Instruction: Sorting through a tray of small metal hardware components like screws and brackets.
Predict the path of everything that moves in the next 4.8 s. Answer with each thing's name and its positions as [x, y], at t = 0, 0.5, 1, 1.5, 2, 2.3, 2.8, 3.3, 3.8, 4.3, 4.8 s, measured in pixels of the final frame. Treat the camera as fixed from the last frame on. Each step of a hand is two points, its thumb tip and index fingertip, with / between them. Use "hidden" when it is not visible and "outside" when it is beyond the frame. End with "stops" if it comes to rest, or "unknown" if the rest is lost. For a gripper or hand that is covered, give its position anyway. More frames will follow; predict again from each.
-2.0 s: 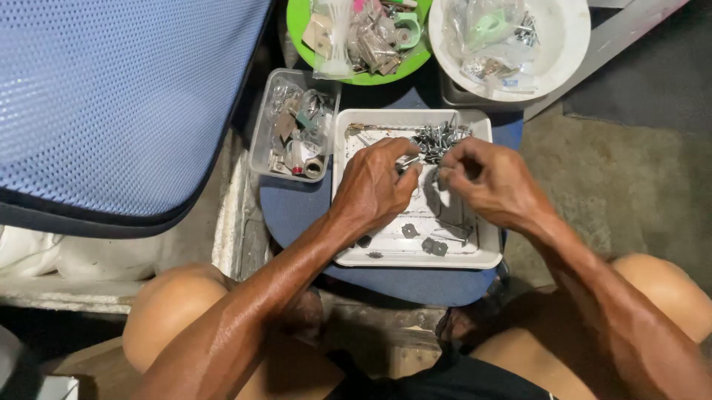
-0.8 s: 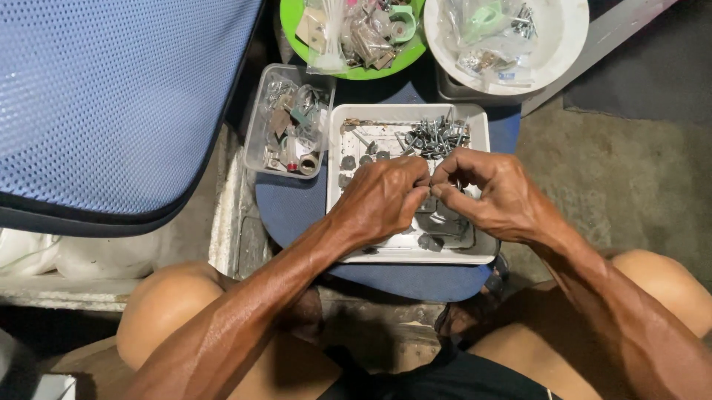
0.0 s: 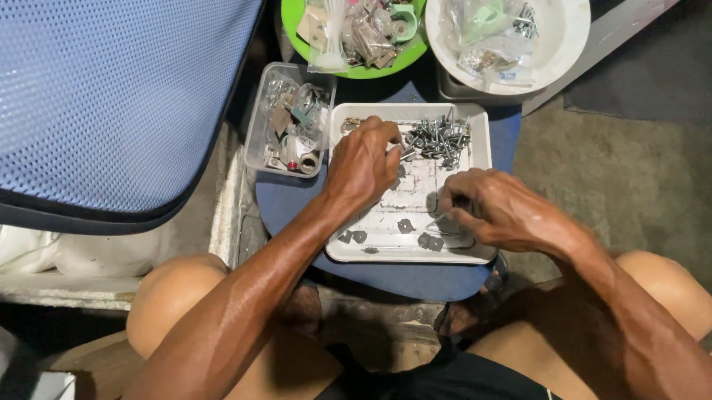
silver roofing nail: hidden hidden hidden hidden hidden hidden hidden hidden hidden [426, 156] [436, 167]
left hand: [394, 154]/[398, 147] [411, 170]/[404, 175] [408, 206]/[405, 216] [412, 197]/[406, 207] [425, 168]/[431, 162] [420, 167]/[429, 169] [442, 179]/[442, 169] [406, 139]/[405, 124] [397, 134]/[400, 127] [406, 157]/[416, 155] [429, 175]/[434, 174]
right hand: [455, 216]/[454, 215] [451, 192]/[453, 177] [455, 186]/[450, 179] [449, 174]/[460, 163] [456, 178]/[456, 169] [455, 176]/[461, 162] [445, 176]/[445, 172] [457, 206]/[454, 191] [413, 166]/[410, 160] [441, 163]/[444, 148] [451, 168]/[442, 159]

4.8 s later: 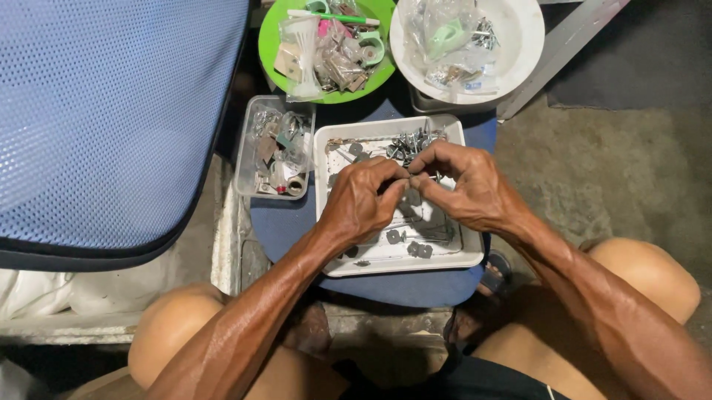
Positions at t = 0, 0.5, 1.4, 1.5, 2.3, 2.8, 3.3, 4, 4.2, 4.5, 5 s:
silver roofing nail: hidden hidden [416, 180] [421, 185] [411, 194] [415, 193] [417, 173] [414, 173] [412, 175] [420, 174] hidden
left hand: [403, 185]/[408, 183] [407, 172]/[402, 167] [389, 177]/[405, 150] [400, 189]/[418, 174] [395, 198]/[396, 203] [387, 191]/[392, 199] [394, 184]/[393, 184] [401, 169]/[394, 178] [405, 173]/[393, 183] [412, 174]/[401, 182] [373, 153]/[369, 136]
right hand: [421, 176]/[412, 169] [425, 173]/[431, 171] [423, 187]/[422, 183] [432, 183]/[430, 183] [426, 195]/[422, 187] [423, 200]/[425, 189] [414, 181]/[412, 166] [422, 175]/[428, 176] [422, 176]/[428, 180] [432, 176]/[440, 181] [407, 213]/[401, 214]

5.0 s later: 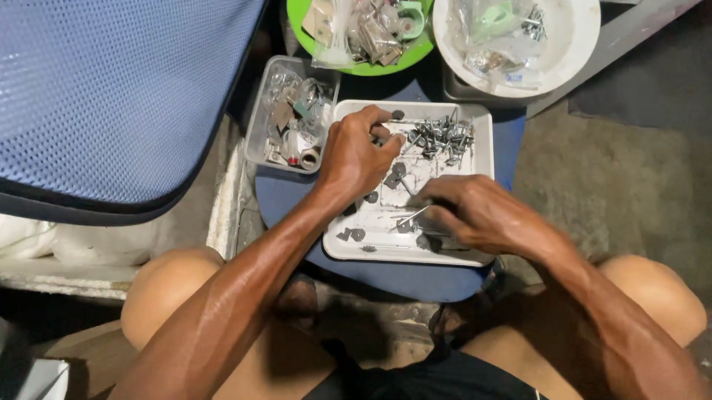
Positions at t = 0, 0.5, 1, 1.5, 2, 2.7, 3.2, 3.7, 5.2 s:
silver roofing nail: hidden hidden [437, 159] [432, 158] [423, 158] [434, 161] [449, 172] hidden hidden
left hand: [398, 141]/[394, 123] [410, 157]/[405, 146] [416, 167]/[411, 176] [413, 163]/[422, 168] [422, 166]/[428, 149] [435, 157]/[433, 157] [433, 172]/[418, 169] [399, 136]/[383, 102] [395, 153]/[399, 143]
right hand: [424, 210]/[417, 209] [431, 166]/[429, 158] [454, 157]/[445, 148] [441, 175]/[438, 158] [440, 161]/[437, 154] [433, 166]/[431, 144] [448, 184]/[459, 169] [426, 174]/[426, 167] [426, 153]/[425, 138]

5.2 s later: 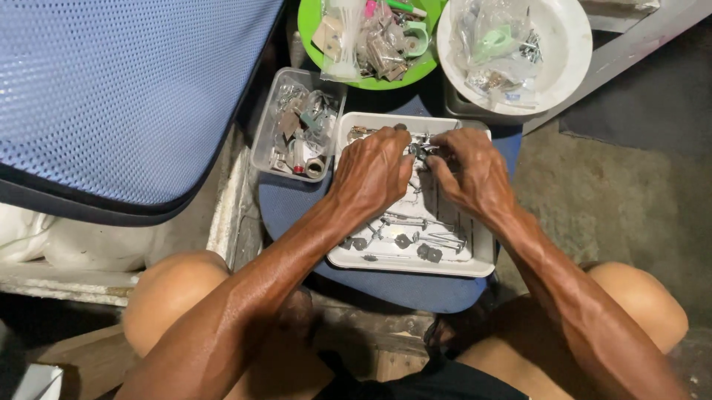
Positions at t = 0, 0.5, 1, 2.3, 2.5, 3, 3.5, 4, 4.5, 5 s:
left hand: [403, 159]/[407, 149] [419, 168]/[431, 162] [430, 170]/[433, 180] [406, 143]/[398, 127] [407, 151]/[403, 134] [432, 184]/[446, 172] [423, 175]/[430, 185] [437, 173]/[442, 167] [405, 147]/[412, 150] [417, 146]/[418, 147]
right hand: [433, 159]/[432, 145] [456, 163]/[448, 153] [466, 179]/[464, 164] [435, 203]/[435, 206] [465, 193]/[465, 179] [471, 175]/[467, 164] [449, 186]/[446, 170] [444, 171]/[442, 171] [441, 173]/[438, 167] [422, 164]/[424, 151]

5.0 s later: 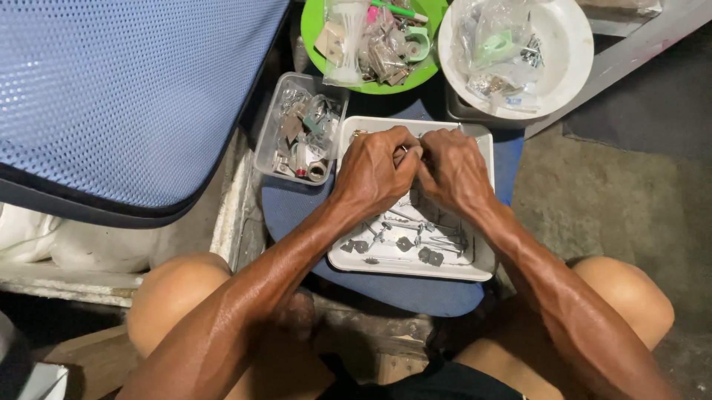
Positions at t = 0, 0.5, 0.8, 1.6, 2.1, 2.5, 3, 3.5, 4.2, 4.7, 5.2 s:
silver roofing nail: hidden [441, 158] [435, 175] hidden hidden hidden hidden hidden hidden hidden hidden
silver roofing nail: hidden hidden hidden hidden hidden hidden hidden [453, 147] [457, 160] [447, 181] hidden
left hand: [417, 149]/[418, 150] [422, 160]/[429, 160] [423, 177]/[432, 183] [410, 167]/[408, 154] [444, 163]/[447, 156] [445, 157]/[450, 152] [432, 172]/[435, 179] [445, 141]/[446, 144] [451, 166]/[452, 153] [459, 174]/[441, 152] [408, 157]/[403, 156]
right hand: [422, 167]/[425, 154] [462, 158]/[460, 146] [439, 183]/[441, 171] [460, 210]/[461, 199] unknown

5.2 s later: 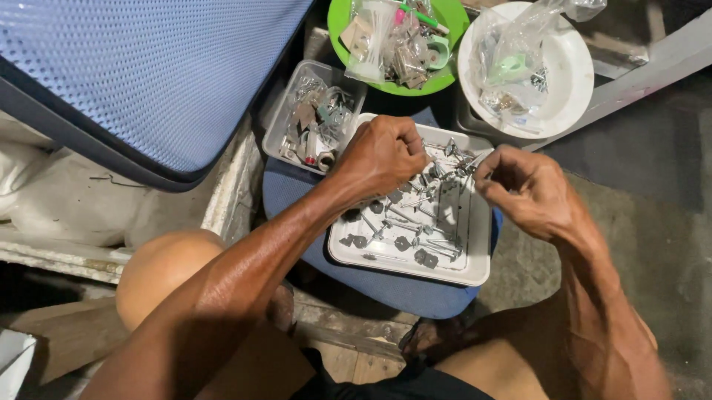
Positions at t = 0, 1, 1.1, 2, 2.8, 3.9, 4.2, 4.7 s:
left hand: [424, 159]/[418, 158] [432, 172]/[442, 169] [434, 172]/[445, 171] [432, 156]/[420, 152] [433, 169]/[431, 170] [454, 168]/[447, 156] [450, 171]/[451, 159] [452, 174]/[452, 167]
right hand: [478, 190]/[472, 183] [464, 180]/[461, 163] [463, 181]/[460, 158] [469, 191]/[473, 190] [447, 171]/[453, 164] [459, 160]/[458, 159] [454, 167]/[457, 165] [457, 167]/[458, 167]

